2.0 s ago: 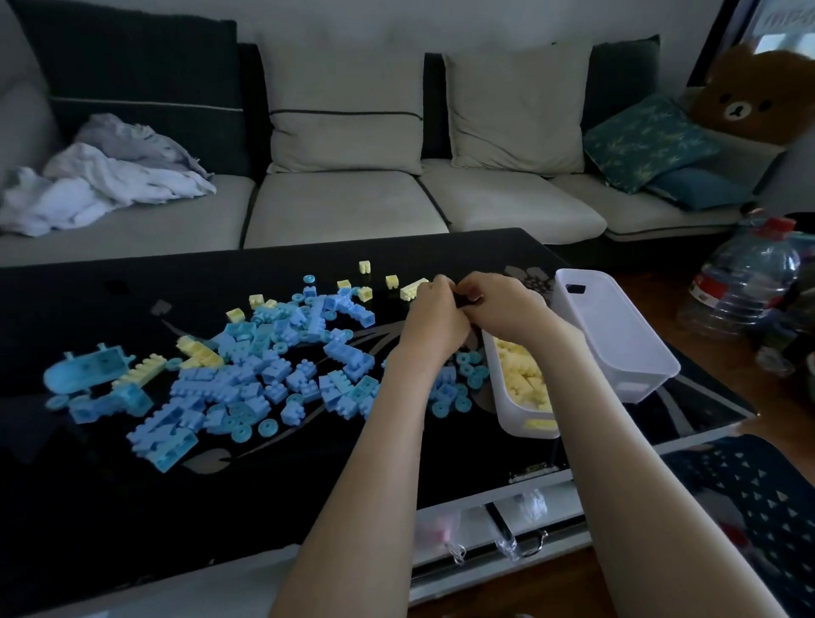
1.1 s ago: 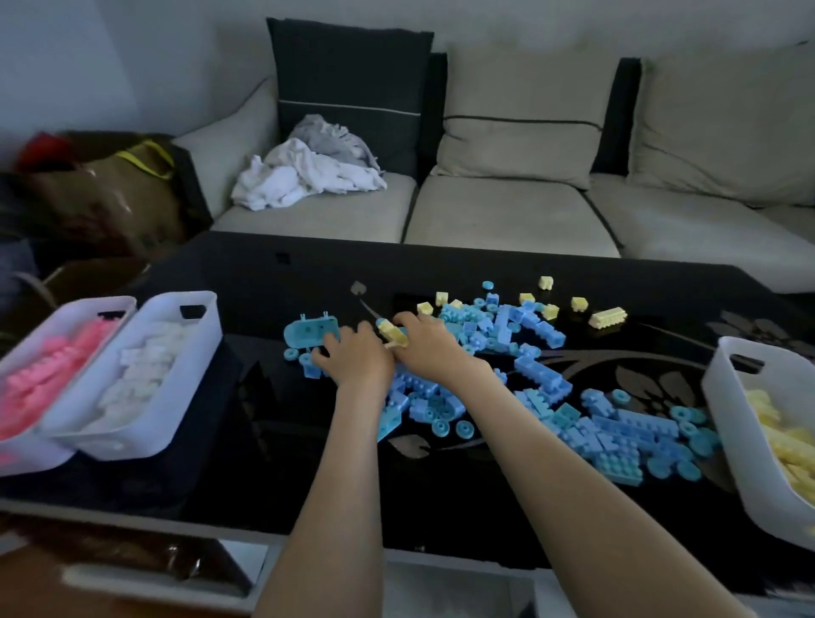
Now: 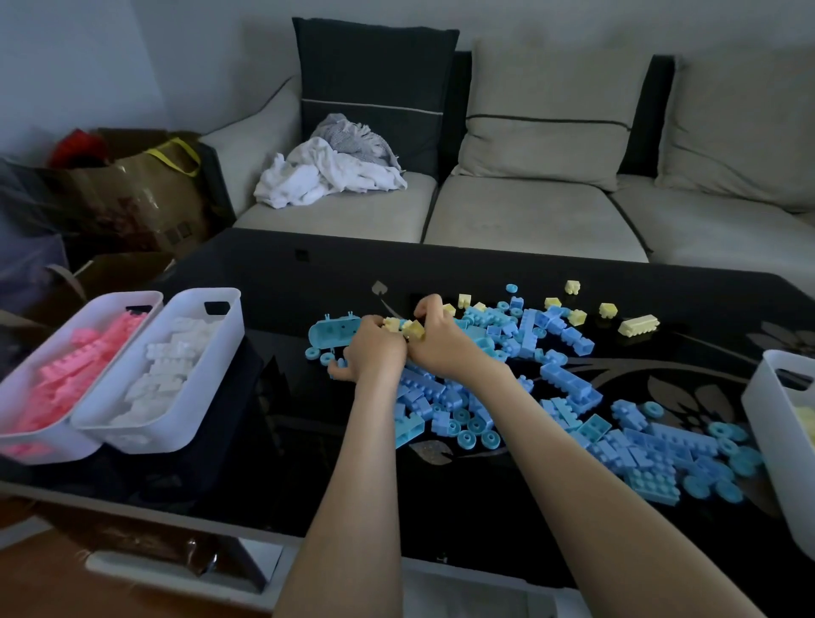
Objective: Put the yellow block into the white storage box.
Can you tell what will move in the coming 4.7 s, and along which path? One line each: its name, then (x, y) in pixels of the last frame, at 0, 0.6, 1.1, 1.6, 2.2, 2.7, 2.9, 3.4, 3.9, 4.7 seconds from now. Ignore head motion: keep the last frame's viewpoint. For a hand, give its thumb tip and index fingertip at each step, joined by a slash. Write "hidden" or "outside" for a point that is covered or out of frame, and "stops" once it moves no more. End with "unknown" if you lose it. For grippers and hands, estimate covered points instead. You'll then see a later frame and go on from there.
handful of yellow blocks: (392, 326) (405, 300) (771, 359) outside outside hidden hidden hidden hidden hidden
handful of yellow blocks: (414, 330) (455, 310) (793, 390) outside hidden hidden hidden hidden hidden hidden
bunch of small yellow blocks: (463, 305) (463, 305) (463, 305) (463, 305) (463, 305) (463, 305) (463, 305) (463, 305) (463, 305) (435, 319)
left hand: (384, 336)/(390, 323) (398, 309)/(402, 301) (733, 352)/(719, 349) outside/(774, 365) outside (789, 401)/(813, 408) (775, 377)/(783, 382) (601, 348)/(583, 340) (410, 341)/(410, 311) (403, 334)/(407, 323)
right hand: (409, 340)/(414, 317) (449, 314)/(448, 309) (758, 376)/(758, 374) outside outside outside outside (671, 373)/(666, 334) (500, 328)/(486, 304) (444, 319)/(433, 316)

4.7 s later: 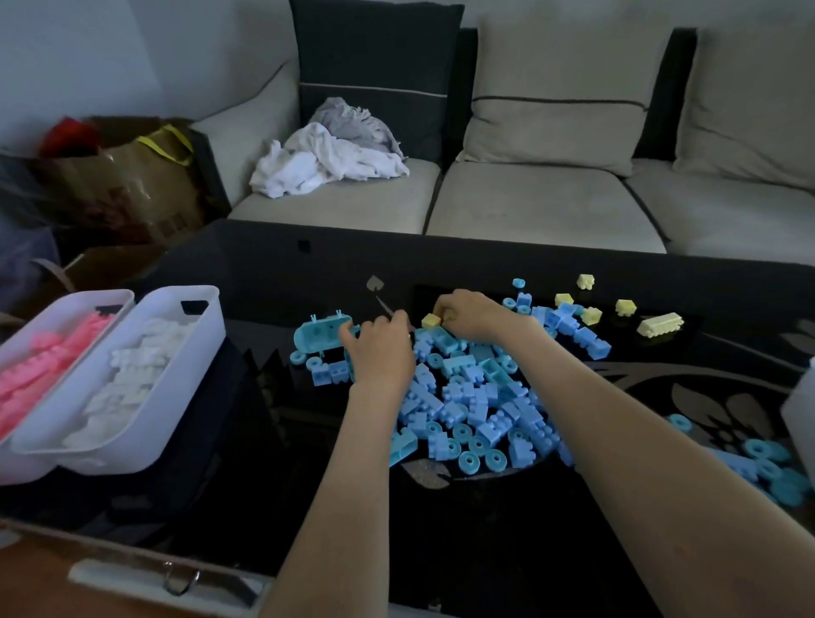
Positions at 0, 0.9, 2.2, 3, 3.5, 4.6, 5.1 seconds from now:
bunch of small yellow blocks: (434, 319) (475, 321) hidden (442, 304) (767, 357) outside hidden
left hand: (399, 335)/(403, 323) (414, 341)/(430, 321) (418, 340)/(425, 324) (409, 330)/(420, 322) (629, 308)/(644, 315) outside (663, 330)/(664, 324)
right hand: (444, 318)/(432, 315) (475, 330)/(463, 324) (435, 314)/(424, 317) (439, 302)/(423, 302) (787, 367)/(746, 331) outside (754, 366)/(723, 306)

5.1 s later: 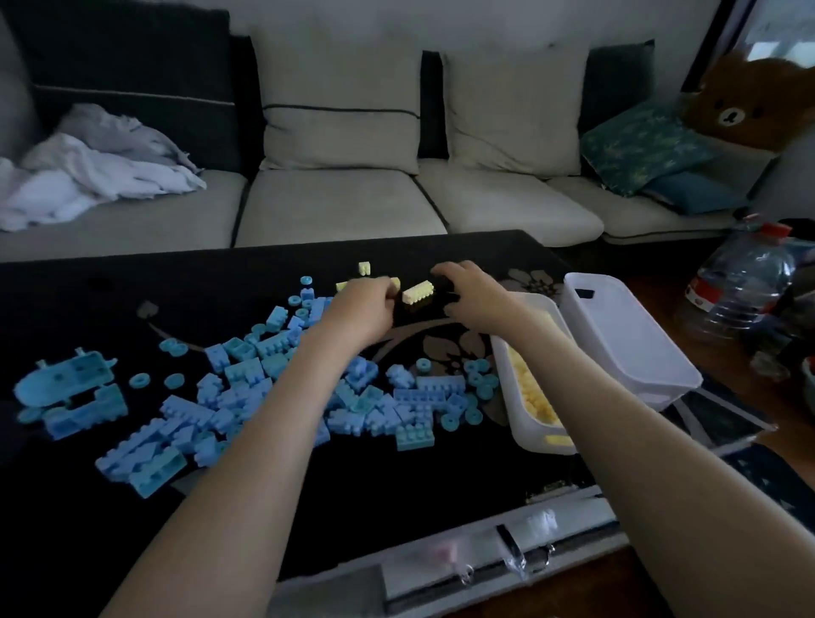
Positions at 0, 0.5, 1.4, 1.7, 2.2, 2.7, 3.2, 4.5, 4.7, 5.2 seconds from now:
long yellow block: (418, 293) (408, 294) (509, 296) hidden hidden hidden hidden hidden hidden hidden
small yellow block: (364, 268) (364, 268) (364, 268) (364, 268) (364, 268) (364, 268) (367, 265) (513, 329) hidden hidden
small yellow block: (395, 283) (395, 283) (395, 283) (395, 283) (395, 283) (400, 291) (410, 292) hidden hidden hidden
small yellow block: (341, 287) (361, 285) (401, 282) (522, 310) hidden hidden hidden hidden hidden hidden
left hand: (387, 295)/(395, 291) (335, 276)/(364, 267) (403, 273)/(394, 270) (532, 314)/(525, 295) (381, 286)/(400, 285) (372, 286)/(367, 292) (361, 267)/(361, 261) (498, 337)/(507, 340) (522, 346)/(533, 342) (524, 355)/(514, 323)
right hand: (452, 308)/(431, 268) (406, 297)/(391, 269) (494, 276)/(494, 279) (529, 292)/(530, 288) (432, 290)/(421, 265) (408, 290)/(391, 285) (416, 291)/(412, 291) (547, 376)/(542, 346) (577, 376)/(576, 340) (590, 387)/(592, 393)

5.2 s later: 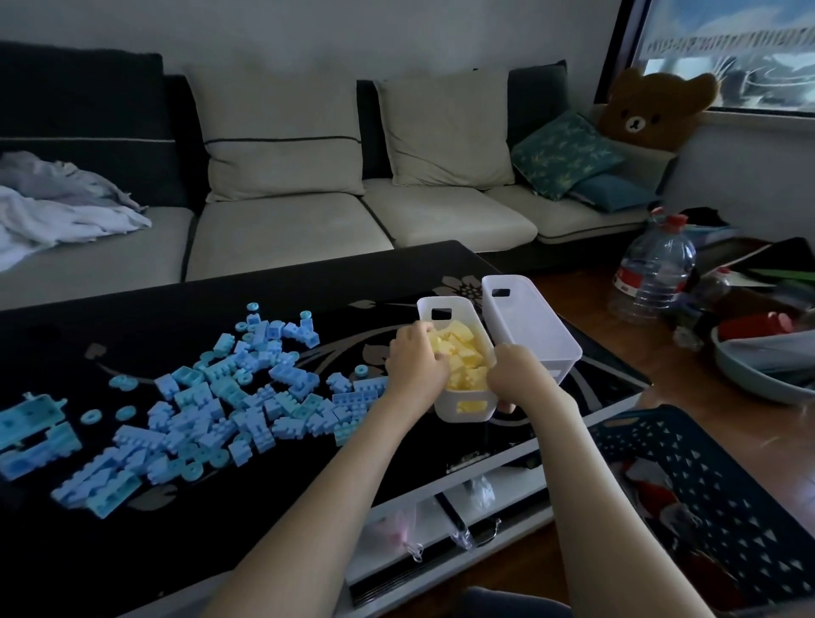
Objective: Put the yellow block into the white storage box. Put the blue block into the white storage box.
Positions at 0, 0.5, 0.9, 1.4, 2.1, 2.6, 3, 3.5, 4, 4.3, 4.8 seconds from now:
white storage box of yellow blocks: (458, 361) (353, 336) (57, 424) outside outside stops
white storage box: (530, 324) (530, 324) (530, 324) (530, 324) (530, 324) (530, 324) (517, 336) (527, 336) (508, 333) (547, 312) (430, 305)
white storage box: (530, 334) (530, 334) (530, 334) (530, 334) (530, 334) (530, 334) (517, 341) (514, 339) (488, 329) (494, 331) (522, 343)
left hand: (439, 350)/(431, 324) (316, 352)/(315, 348) outside outside (124, 415)/(134, 392) (468, 384)/(477, 357) (483, 398)/(491, 370) (510, 391)/(504, 355) (522, 384)/(508, 340) (520, 369)/(500, 337) (434, 367)/(434, 350)
right hand: (497, 370)/(495, 375) (398, 355)/(392, 359) (96, 422)/(100, 437) outside (155, 427)/(171, 396) (488, 374)/(514, 336) (497, 377)/(496, 380) (514, 368)/(510, 388) (526, 362)/(521, 383) (587, 316)/(576, 332) (457, 345)/(462, 341)

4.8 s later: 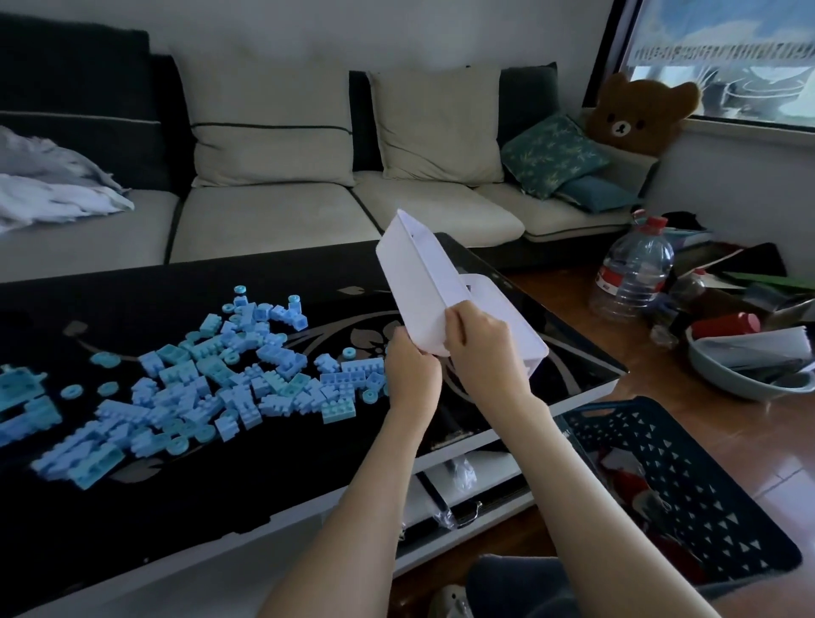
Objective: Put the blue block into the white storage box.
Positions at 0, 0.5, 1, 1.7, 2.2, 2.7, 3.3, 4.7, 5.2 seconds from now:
white storage box: (422, 280) (431, 329) (427, 343) stops
long blue block: (363, 366) (363, 366) (356, 367) (345, 369) (394, 309) (429, 347) stops
handful of blue blocks: hidden hidden hidden hidden hidden (313, 402) (312, 391) (459, 362) (463, 372)
left hand: (422, 349)/(422, 332) (323, 365)/(346, 350) (298, 388)/(321, 376) (321, 370)/(328, 362) (348, 345)/(350, 286) (300, 376)/(299, 325) (312, 403)/(311, 390) (459, 351)/(462, 327) (312, 378)/(311, 341)
right hand: (446, 325)/(450, 322) (454, 360)/(454, 358) (372, 390)/(359, 367) (367, 369)/(362, 368) (423, 315)/(418, 314) (382, 359)/(362, 326) (347, 382)/(335, 381) (484, 335)/(475, 307) (378, 362)/(362, 322)

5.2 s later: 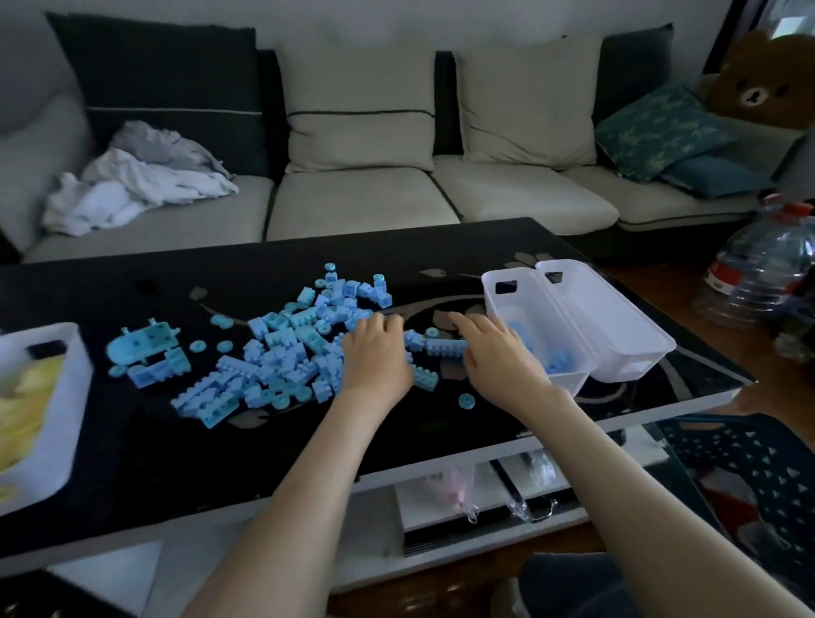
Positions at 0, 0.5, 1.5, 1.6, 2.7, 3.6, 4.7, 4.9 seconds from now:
cluster of blue blocks: hidden (385, 358) (423, 330) (446, 320) (540, 360) hidden hidden hidden
blue block: hidden hidden hidden hidden (440, 347) (419, 312) (526, 351) (547, 358)
left hand: (399, 354)/(399, 318) (371, 368)/(362, 351) (414, 332)/(413, 312) (433, 325)/(436, 300) (380, 359)/(360, 297) (353, 311)/(355, 326) (487, 300)/(491, 280) (419, 328)/(408, 301)
right hand: (464, 344)/(450, 303) (394, 361)/(393, 335) (435, 333)/(426, 314) (457, 323)/(449, 301) (458, 347)/(459, 323) (421, 313)/(424, 314) (505, 310)/(514, 275) (429, 336)/(419, 298)

